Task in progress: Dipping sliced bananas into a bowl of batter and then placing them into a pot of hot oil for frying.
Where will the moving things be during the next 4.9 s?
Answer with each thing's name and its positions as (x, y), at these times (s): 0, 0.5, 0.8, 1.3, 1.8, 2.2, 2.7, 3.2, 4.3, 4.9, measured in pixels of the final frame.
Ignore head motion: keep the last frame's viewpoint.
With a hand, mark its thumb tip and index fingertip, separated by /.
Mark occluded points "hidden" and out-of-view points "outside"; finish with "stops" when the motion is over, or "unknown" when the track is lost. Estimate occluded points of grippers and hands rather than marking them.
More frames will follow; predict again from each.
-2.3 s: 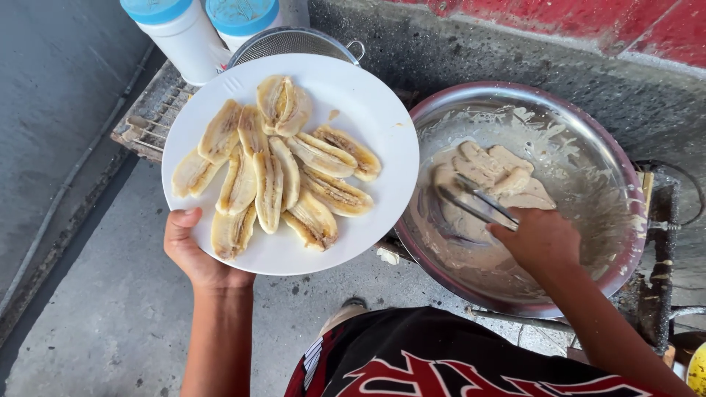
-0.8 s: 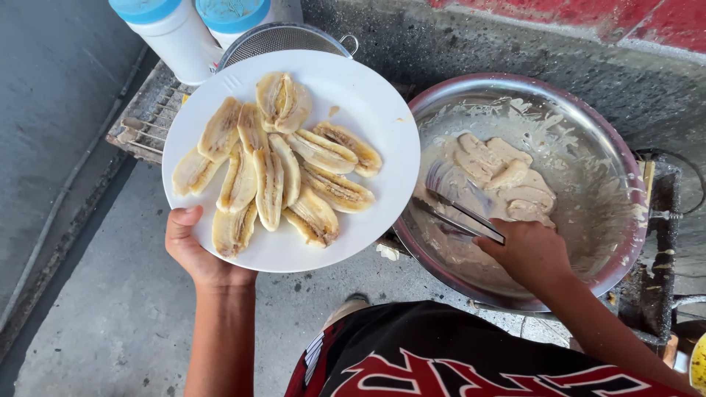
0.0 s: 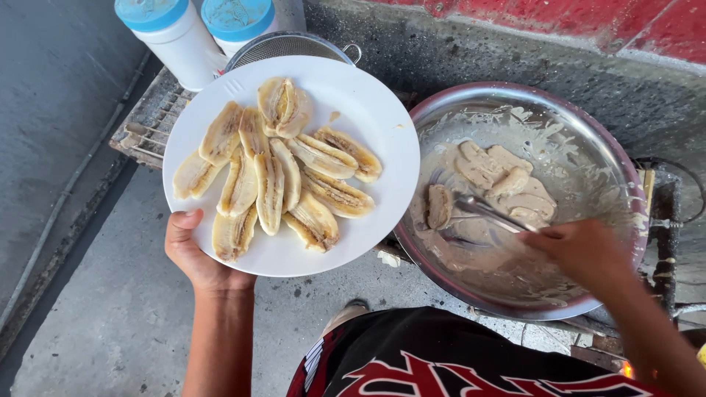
white plate of sliced bananas: (291, 165) (292, 163) (300, 165) (316, 164) (316, 165) (333, 167) (350, 163) (360, 164) (319, 174) (300, 172)
metal tongs: (493, 214) (476, 196) (508, 173) (488, 201) (505, 195) (616, 205) (557, 150) (520, 195) (573, 160) (465, 191)
banana slice: (323, 157) (323, 157) (323, 157) (323, 157) (323, 157) (323, 157) (323, 157) (323, 157) (474, 110) (442, 156)
batter-coated banana slice: (439, 206) (437, 193) (451, 178) (451, 177) (458, 172) (564, 187) (544, 191) stops
left hand: (196, 212)/(212, 171) (198, 212)/(214, 169) (202, 211)/(221, 171) (219, 205)/(237, 164) (219, 204)/(239, 164) (231, 202)/(253, 160) (251, 193)/(273, 152) (257, 192)/(284, 149) (222, 208)/(240, 164) (202, 215)/(221, 175)
right hand: (525, 240)/(538, 250) (483, 222)/(498, 221) (516, 202)/(534, 205) (513, 224)/(525, 236) (534, 217)/(539, 230) (625, 226)/(655, 237) (595, 202)/(594, 203) (603, 224)/(598, 220) (634, 199)/(625, 210) (467, 215)/(500, 204)

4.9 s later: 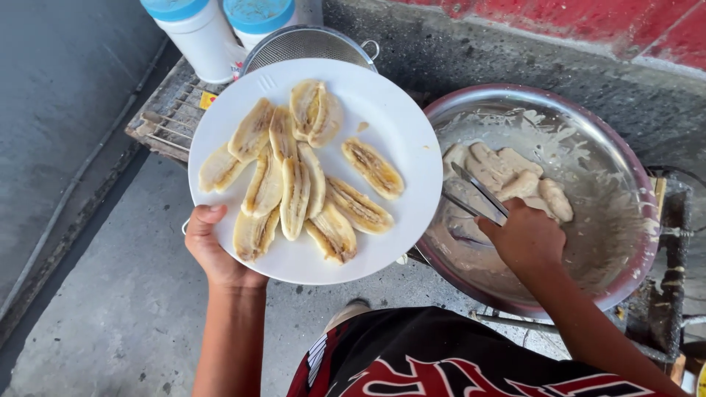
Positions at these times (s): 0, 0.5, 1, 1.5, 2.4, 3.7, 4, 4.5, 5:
white plate of sliced bananas: (316, 171) (313, 172) (314, 174) (316, 172) (319, 171) (315, 166) (316, 166) (332, 170) (374, 171)
metal tongs: (474, 196) (486, 178) (479, 178) (488, 218) (471, 221) (502, 197) (480, 196) (553, 273) (544, 277)
banana slice: (453, 161) (449, 172) (447, 173) (435, 220) hidden hidden hidden (473, 259) (478, 256)
left hand: (219, 210)/(237, 172) (216, 211)/(235, 171) (218, 211)/(238, 172) (222, 209)/(241, 169) (225, 205)/(243, 165) (220, 205)/(237, 164) (219, 205)/(238, 164) (235, 203)/(256, 162) (274, 192)/(299, 154)
right hand: (477, 221)/(510, 210) (490, 200)/(514, 199) (486, 196)/(505, 199) (501, 239)/(521, 233) (497, 235)/(503, 245) (507, 217)/(533, 209) (492, 220)/(511, 214) (570, 301)/(598, 278) (559, 308)/(587, 293)

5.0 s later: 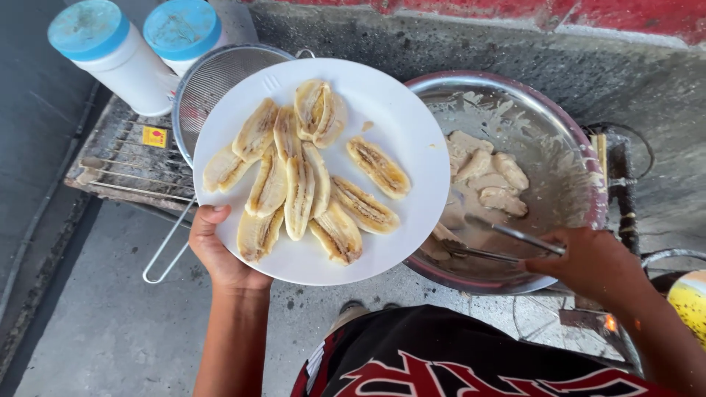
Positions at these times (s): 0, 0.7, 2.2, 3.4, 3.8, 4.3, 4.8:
white plate of sliced bananas: (322, 171) (430, 170) (443, 177) (435, 183) (373, 193) (329, 173) (315, 184)
metal tongs: (505, 243) (567, 144) (617, 157) (626, 151) (591, 140) (476, 190) (530, 165)
left hand: (222, 209)/(245, 167) (327, 189)/(351, 157) (181, 42)/(183, 38) (308, 182)/(348, 171) (251, 178)/(297, 167) (211, 139)/(263, 135) (205, 145)/(255, 140)
right hand: (521, 269)/(545, 250) (574, 199)/(527, 224) (530, 193)/(531, 196) (533, 191)/(527, 193) (487, 204)/(483, 229) (515, 223)/(496, 256) (498, 231)/(489, 200)

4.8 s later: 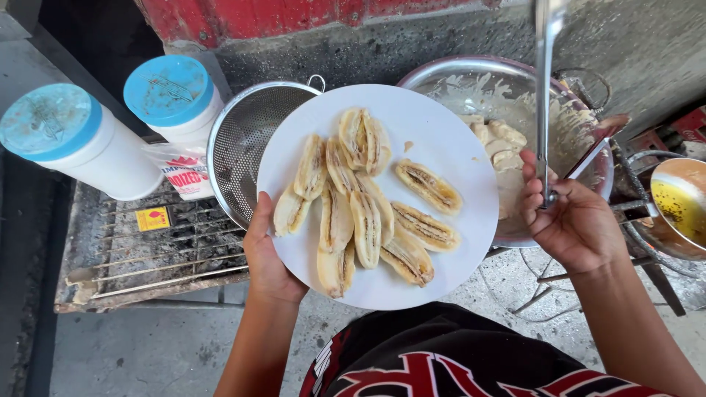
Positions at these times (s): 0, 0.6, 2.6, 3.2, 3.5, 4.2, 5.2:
white plate of sliced bananas: (377, 196) (414, 195) (576, 206) (578, 205) (576, 207) (530, 226) (397, 286)
metal tongs: (557, 116) (652, 146) (703, 233) outside outside (681, 151) (513, 186)
left hand: (261, 195)/(298, 175) (309, 211)/(336, 185) (511, 238)/(500, 206) (510, 234)/(502, 204) (507, 238)/(498, 208) (444, 246)/(447, 215) (270, 311)/(312, 268)
right hand: (550, 180)/(526, 158) (631, 173)/(599, 162) outside outside outside outside/(687, 191) (562, 213)/(537, 238)

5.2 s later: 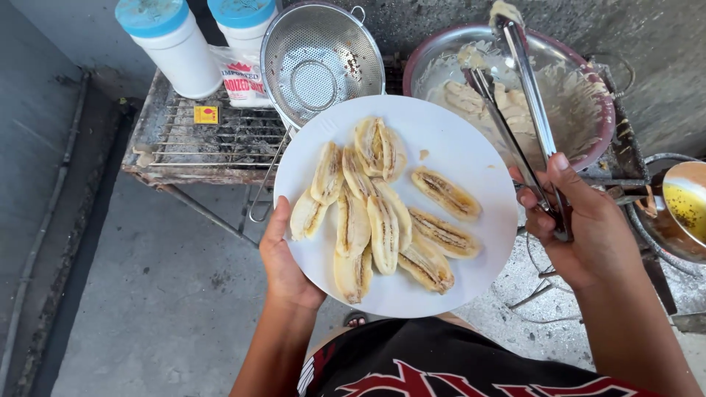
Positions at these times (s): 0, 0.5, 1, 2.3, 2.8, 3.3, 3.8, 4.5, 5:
white plate of sliced bananas: (396, 206) (440, 195) (542, 179) (566, 179) (517, 180) (448, 142) (431, 142) (539, 135) (617, 137)
metal tongs: (523, 127) (672, 119) outside outside (705, 107) (654, 103) (593, 116) outside outside
left hand: (281, 199)/(323, 180) (329, 189)/(365, 173) (447, 186)/(460, 166) (488, 189)/(488, 170) (438, 191)/(443, 169) (351, 150)/(372, 132) (330, 133)/(361, 120) (448, 113)/(470, 104) (528, 112)/(543, 106)
right hand: (563, 156)/(536, 181) outside/(643, 170) outside outside outside/(702, 154) (674, 131)/(631, 148) (611, 145)/(576, 157) outside/(677, 158) outside

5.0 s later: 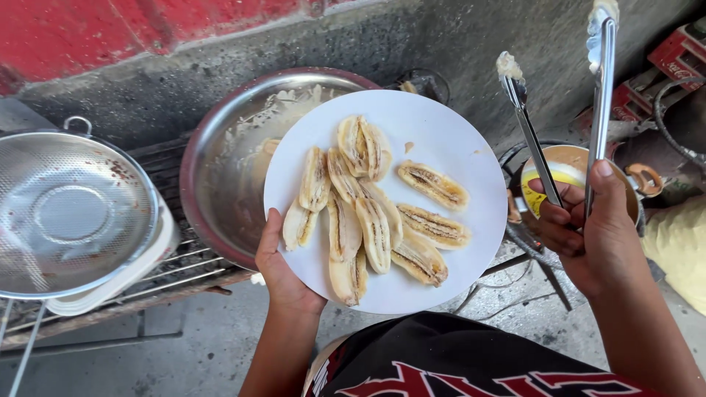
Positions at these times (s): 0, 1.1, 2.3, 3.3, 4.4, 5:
white plate of sliced bananas: (386, 202) (406, 205) (297, 215) (261, 257) (265, 257) (267, 256)
metal tongs: (568, 127) (625, 134) hidden (564, 217) stops
left hand: (274, 212)/(308, 186) (295, 228)/(327, 197) (192, 280)/(218, 227) (156, 353)/(178, 292) (160, 353)/(179, 291) (165, 351)/(183, 291)
right hand: (607, 162)/(534, 189) (671, 159)/(584, 192) unknown

